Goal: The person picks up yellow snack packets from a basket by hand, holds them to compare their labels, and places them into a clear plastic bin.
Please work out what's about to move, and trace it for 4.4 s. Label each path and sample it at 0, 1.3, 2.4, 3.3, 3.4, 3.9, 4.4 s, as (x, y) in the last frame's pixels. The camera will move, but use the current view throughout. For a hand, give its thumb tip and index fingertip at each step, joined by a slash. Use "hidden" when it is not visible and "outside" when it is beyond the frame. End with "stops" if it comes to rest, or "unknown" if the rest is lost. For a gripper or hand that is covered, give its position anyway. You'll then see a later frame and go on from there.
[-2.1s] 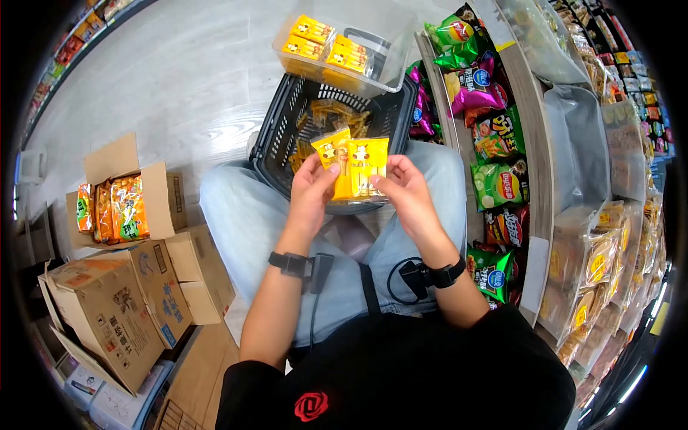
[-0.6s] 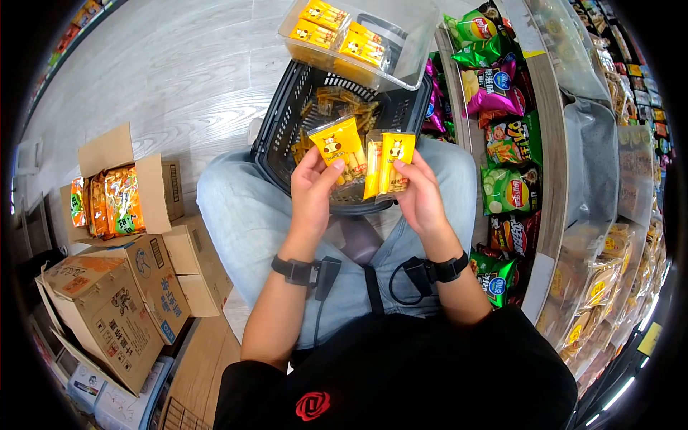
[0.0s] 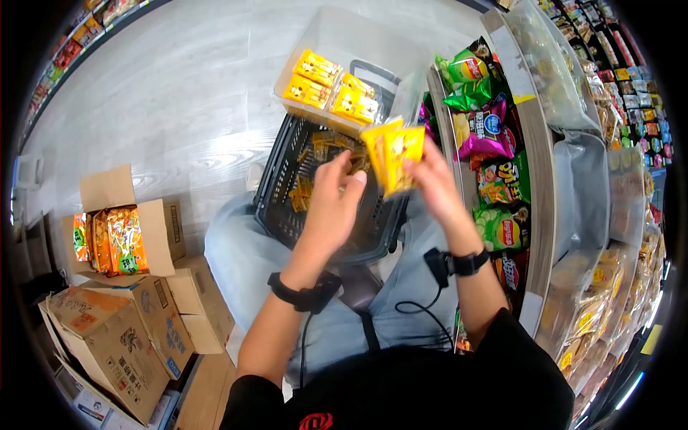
bunch of yellow snack packets: (393, 156) (364, 82) stops
bunch of yellow snack packets: hidden hidden hidden (348, 171) (341, 179) (357, 227) (372, 231)
left hand: (358, 173)/(346, 154) (334, 144)/(331, 132) (310, 160)/(304, 152) (314, 163)/(306, 160) (315, 168)/(306, 163) (351, 217)/(349, 193) (339, 220)/(349, 195)
right hand: (405, 159)/(400, 134) (377, 65)/(381, 58) (338, 159)/(350, 149) (353, 161)/(353, 154) (346, 170)/(343, 163) (362, 229)/(351, 198) (406, 245)/(419, 202)

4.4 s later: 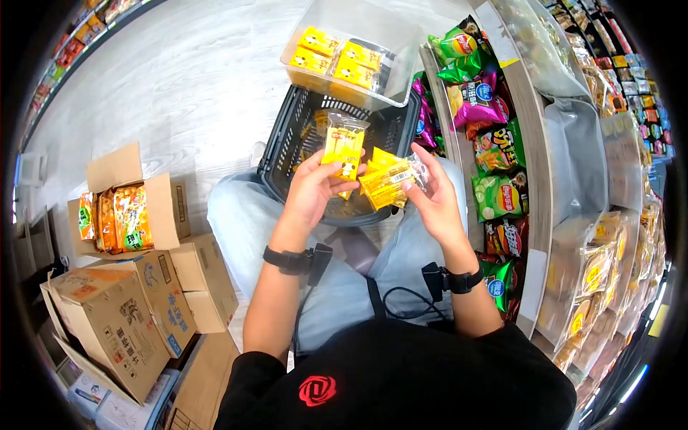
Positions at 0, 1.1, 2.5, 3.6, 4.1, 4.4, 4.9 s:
bunch of yellow snack packets: (371, 170) (350, 170) (360, 172) (362, 174) (360, 176) (366, 186) (370, 182)
left hand: (339, 159)/(348, 140) (349, 170)/(348, 145) (350, 169)/(345, 144) (348, 177)/(342, 136) (351, 179)/(347, 147) (361, 185)/(359, 151) (348, 182)/(353, 142)
right hand: (404, 182)/(414, 144) (375, 206)/(359, 195) (384, 190)/(391, 163) (385, 186)/(407, 156) (378, 191)/(396, 164) (371, 193)/(382, 172) (401, 173)/(386, 170)

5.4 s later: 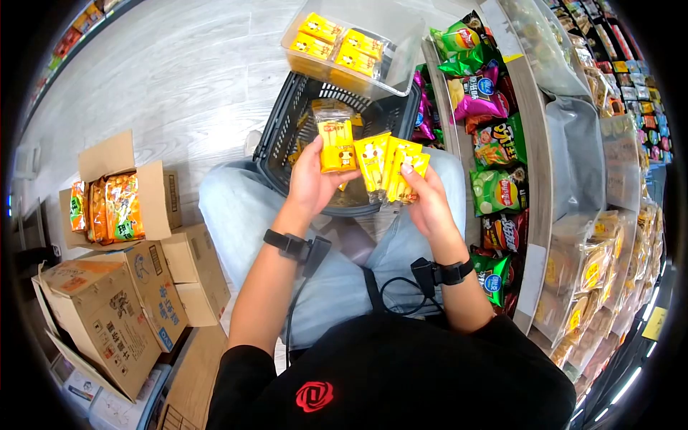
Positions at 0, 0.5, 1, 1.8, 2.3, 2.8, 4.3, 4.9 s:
bunch of yellow snack packets: (374, 163) (379, 156) (381, 165) (356, 145) (400, 24) (326, 21) stops
left hand: (320, 135)/(344, 127) (358, 161)/(362, 135) (354, 158)/(354, 145) (338, 133)/(347, 129) (306, 87)/(316, 81) (284, 73)/(295, 67) (300, 58)/(299, 44) (265, 67)/(269, 58)
right hand: (404, 163)/(395, 150) (396, 159)/(389, 146) (389, 173)/(391, 145) (359, 142)/(357, 131) (404, 24)/(405, 14) (331, 21)/(331, 19) (338, 25)/(342, 20) (312, 113)/(312, 120)

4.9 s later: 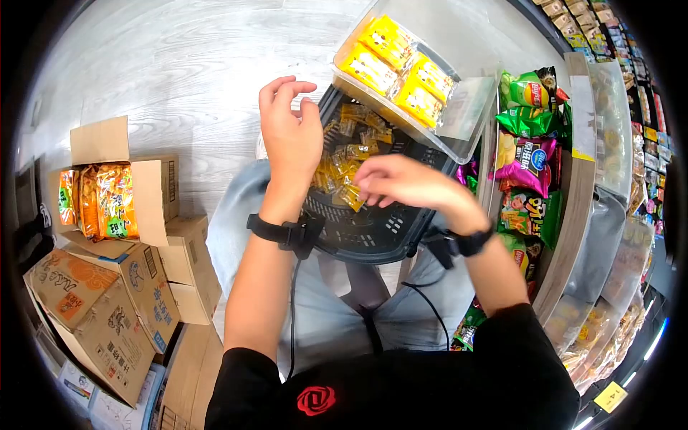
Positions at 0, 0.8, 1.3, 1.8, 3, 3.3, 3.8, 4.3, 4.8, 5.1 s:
bunch of yellow snack packets: hidden hidden hidden hidden (434, 281) (460, 314) (470, 324) (471, 330) (463, 326) (451, 342)
left hand: (307, 97)/(316, 85) (324, 112)/(325, 106) (326, 116)/(321, 112) (329, 116)/(321, 114) (398, 283)/(395, 259) (415, 339)/(431, 344) (446, 351)/(444, 323) (448, 356)/(447, 327) (435, 338)/(434, 310) (444, 344)/(442, 316)
right hand: (362, 183)/(357, 183) (360, 179)/(367, 150) (353, 187)/(349, 166) (342, 196)/(345, 171) (447, 288)/(447, 247) (487, 302)/(476, 280) (491, 317)/(487, 287) (501, 320)/(500, 296) (463, 336)/(492, 305) (445, 354)/(473, 330)

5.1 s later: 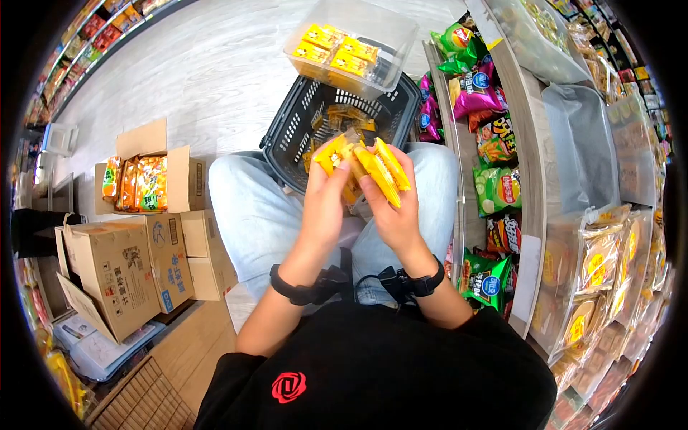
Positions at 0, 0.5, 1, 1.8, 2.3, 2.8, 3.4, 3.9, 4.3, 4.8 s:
bunch of yellow snack packets: (363, 167) (376, 163) (354, 162) (362, 184) (370, 169) (369, 170) (356, 169) (349, 169) (347, 170) (347, 177)
left hand: (353, 165)/(342, 137) (340, 172)/(338, 134) (323, 155)/(306, 131) (349, 182)/(358, 172) (335, 176)/(340, 153) (331, 170)/(329, 136) (325, 163)/(321, 134) (352, 174)/(335, 145) (343, 173)/(330, 148) (330, 161)/(329, 151)
right hand: (361, 179)/(378, 146) (417, 164)/(412, 142) (403, 159)/(382, 142) (374, 173)/(364, 161) (429, 143)/(410, 129) (413, 161)/(391, 140) (375, 181)/(375, 150) (348, 190)/(363, 147) (363, 174)/(362, 149) (375, 178)/(363, 169)

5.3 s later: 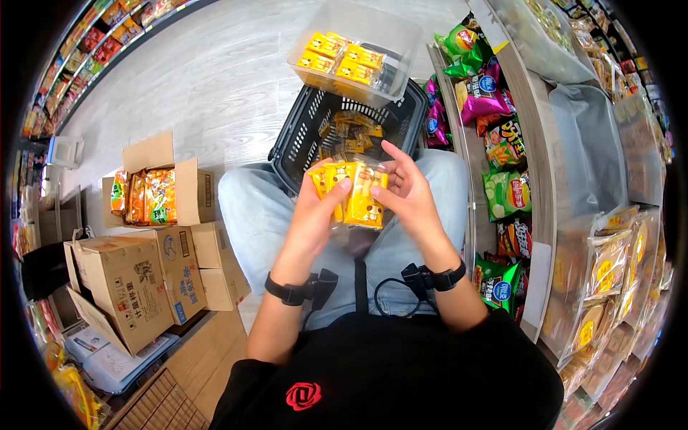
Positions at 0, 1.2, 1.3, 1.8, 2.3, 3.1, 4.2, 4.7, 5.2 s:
bunch of yellow snack packets: (350, 193) (355, 158) (360, 146) (347, 59) (331, 30) (332, 33) (332, 33) (332, 33) hidden
left hand: (345, 177)/(334, 160) (346, 168)/(340, 130) (346, 158)/(340, 120) (334, 80)/(325, 55) (307, 85)/(306, 67) (306, 61)/(305, 56) (267, 72)/(273, 69) (270, 79)/(274, 77) (277, 75)/(284, 75)
right hand: (373, 188)/(382, 145) (370, 165)/(363, 151) (371, 153)/(366, 139) (354, 63)/(358, 50) (336, 29)/(338, 28) (316, 64)/(316, 61) (314, 75)/(315, 87) (340, 166)/(341, 155) (335, 154)/(338, 149)

